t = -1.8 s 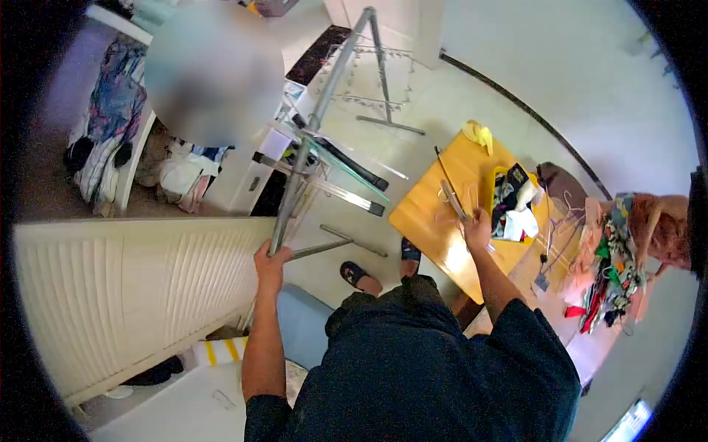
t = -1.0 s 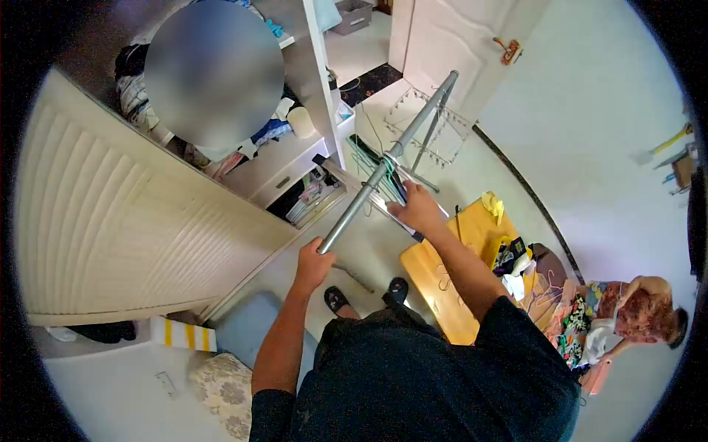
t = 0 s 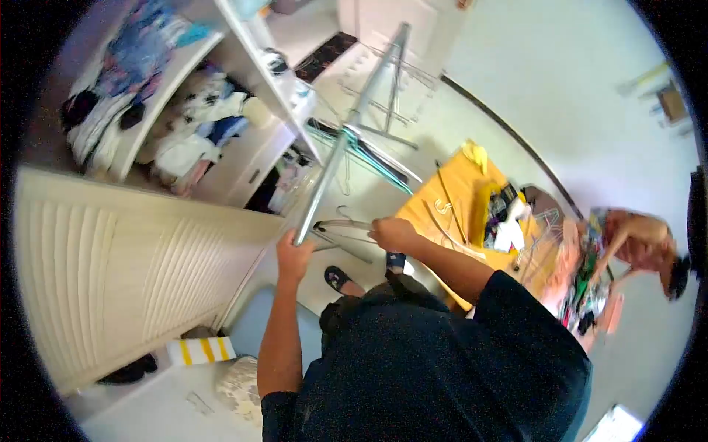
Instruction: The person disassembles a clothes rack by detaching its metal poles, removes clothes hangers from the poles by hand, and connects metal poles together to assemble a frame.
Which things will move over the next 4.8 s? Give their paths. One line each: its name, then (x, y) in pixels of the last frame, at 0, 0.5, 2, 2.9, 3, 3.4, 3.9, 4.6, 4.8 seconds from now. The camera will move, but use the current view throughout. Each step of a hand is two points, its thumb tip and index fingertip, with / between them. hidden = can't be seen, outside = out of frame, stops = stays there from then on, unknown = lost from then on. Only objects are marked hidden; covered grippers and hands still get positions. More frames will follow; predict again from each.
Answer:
silver metal hanger: (352, 227) (444, 229) hidden (441, 232) stops
bunch of mint green hangers: (356, 154) (356, 154) (351, 151) (360, 168) (358, 168) (361, 167) (351, 161) (353, 173) (361, 186)
right hand: (372, 235)/(380, 231) (466, 240)/(466, 244) (343, 155)/(365, 139) (376, 169)/(380, 161) (378, 165)/(382, 156) (387, 157)/(384, 153) (364, 180)/(363, 177) (377, 173)/(378, 164) (355, 147)/(359, 136)

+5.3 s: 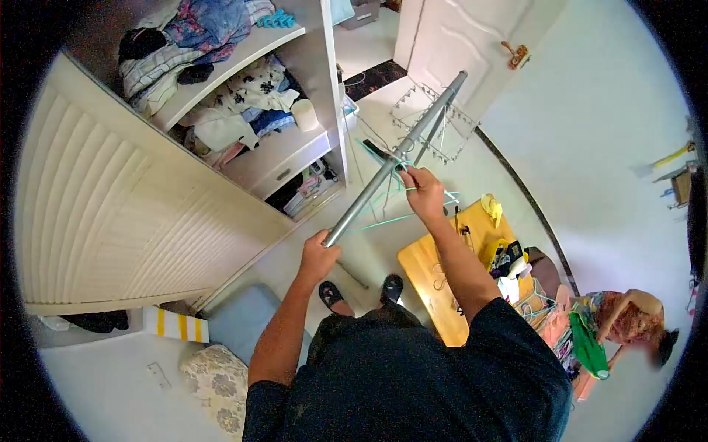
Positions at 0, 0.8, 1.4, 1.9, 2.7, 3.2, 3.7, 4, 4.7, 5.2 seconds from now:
bunch of mint green hangers: (404, 204) (404, 242) (475, 297) (472, 274) (473, 267) stops
thin white hanger: (418, 181) (418, 181) (418, 181) (418, 181) (418, 181) (401, 160) (417, 173) (412, 173) (410, 189) (414, 177)
right hand: (404, 174)/(408, 171) (421, 239)/(424, 232) (497, 289)/(496, 287) (489, 269)/(487, 265) (503, 276)/(507, 275) (407, 175)/(413, 162) (406, 158)/(408, 156) (404, 162)/(408, 157) (401, 171)/(401, 171) (421, 180)/(421, 173)

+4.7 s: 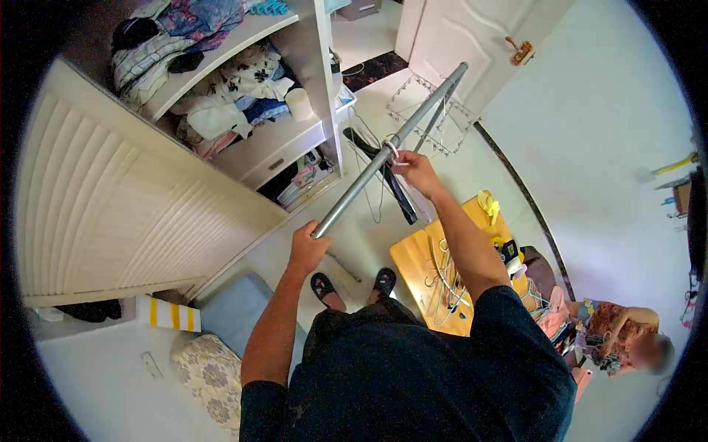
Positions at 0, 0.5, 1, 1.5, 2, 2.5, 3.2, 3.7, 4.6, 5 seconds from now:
thin white hanger: (403, 182) (407, 170) (409, 158) (403, 149) (398, 156) (394, 161) (410, 158) (404, 172) (449, 281) (458, 291)
right hand: (394, 164)/(393, 164) (414, 174)/(415, 167) (418, 164)/(414, 152) (405, 157)/(407, 152) (409, 144)/(411, 135) (412, 145)/(408, 136) (430, 148)/(427, 142) (400, 187)/(404, 185) (458, 289)/(458, 286) (495, 309)/(490, 309)

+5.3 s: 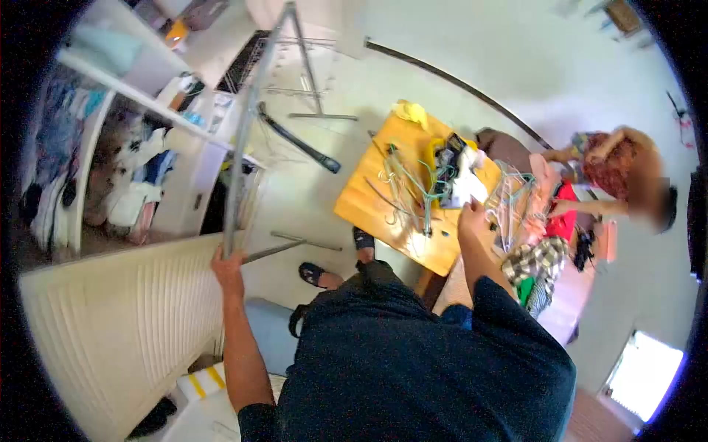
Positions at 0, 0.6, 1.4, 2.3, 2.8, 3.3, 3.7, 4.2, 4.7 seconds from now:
thick black hanger: (297, 141) (297, 141) (297, 141) (254, 143) (260, 139) (327, 177) (416, 174) (467, 170) (466, 172)
thin wire hanger: (179, 118) (179, 118) (179, 118) (194, 186) (182, 173) (269, 156) (286, 153) stops
right hand: (466, 202)/(470, 203) (282, 140)/(289, 115) (278, 89)/(286, 94) (258, 119)/(255, 124) (279, 116)/(270, 123) (345, 164)/(342, 172) (463, 181)/(454, 186) (476, 180)/(473, 179) (471, 189)/(468, 193)

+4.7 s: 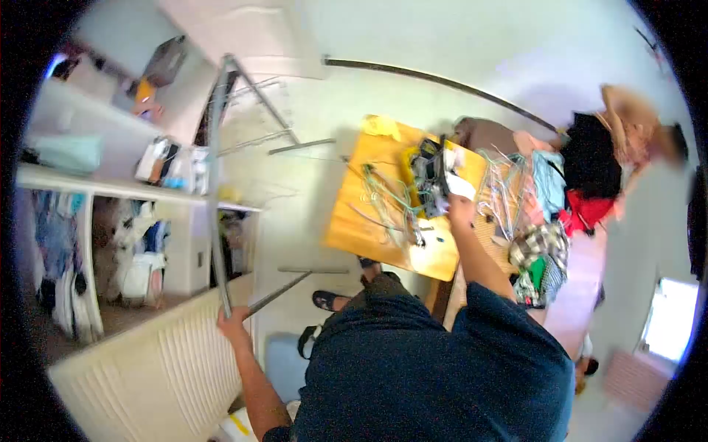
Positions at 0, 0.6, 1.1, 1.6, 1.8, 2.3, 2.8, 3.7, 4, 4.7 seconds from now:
L-shaped metal rack rail with attached leg: (212, 182) (212, 182) (212, 182) (212, 182) (212, 182) (212, 182) (212, 182) (220, 170) (227, 212) (255, 271)
T-shaped metal rack leg: (273, 295) (273, 295) (273, 295) (273, 295) (273, 295) (273, 295) (273, 295) (281, 293) (286, 307) (314, 325)
thick black hanger: (445, 175) hidden hidden (470, 203) stops
rectangular metal clip hanger: (249, 116) (249, 116) (249, 115) (355, 130) (384, 154) (485, 190) (500, 288) (494, 272) stops
left hand: (240, 309)/(239, 308) (241, 308)/(240, 311) (243, 309)/(242, 316) (239, 307)/(240, 309) (240, 307)/(240, 306) (241, 304)/(238, 306) (239, 286)/(232, 291) (248, 289)/(246, 294) (262, 318)/(261, 323) (306, 370)/(301, 370)
right hand: (452, 193)/(450, 198) (251, 101)/(251, 87) (234, 74)/(237, 75) (347, 115)/(349, 115) (393, 124)/(396, 119) (505, 200)/(503, 196) (528, 298)/(525, 295) (436, 308)/(434, 309) (361, 330)/(363, 319) (297, 360)/(304, 354)

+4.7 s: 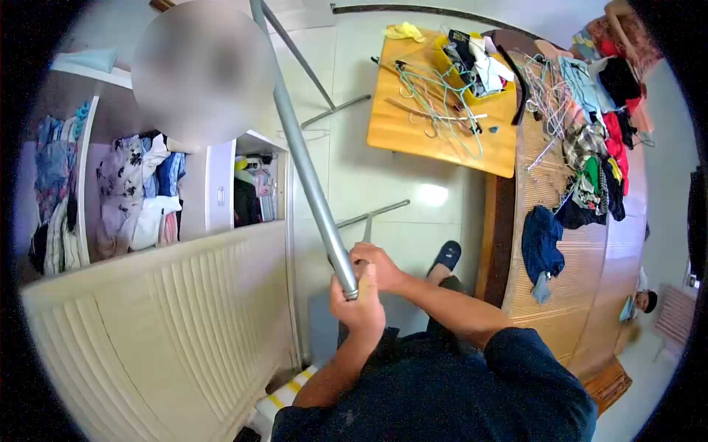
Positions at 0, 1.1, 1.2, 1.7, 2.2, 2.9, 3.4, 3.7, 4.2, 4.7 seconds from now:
L-shaped metal rack rail with attached leg: (287, 116) (299, 130) (302, 129) (295, 87) (262, 70) (217, 102) (175, 183) (173, 220) (227, 268) (257, 277)
T-shaped metal rack leg: (365, 243) (389, 262) (390, 262) (434, 267) (537, 290) (600, 328) (646, 371) hidden (638, 331) (546, 253)
left hand: (366, 268)/(357, 270) (407, 307)/(369, 274) (410, 311)/(381, 274) (389, 253)/(375, 252) (447, 126)/(416, 136) (494, 45)/(421, 23) (53, 151)/(66, 188) (85, 242)/(102, 266) (197, 271)/(200, 284) (229, 280)/(231, 285)
right hand: (347, 273)/(357, 265) (376, 292)/(385, 283) (376, 292)/(386, 283) (434, 288)/(444, 291) (576, 318)/(570, 333) unknown

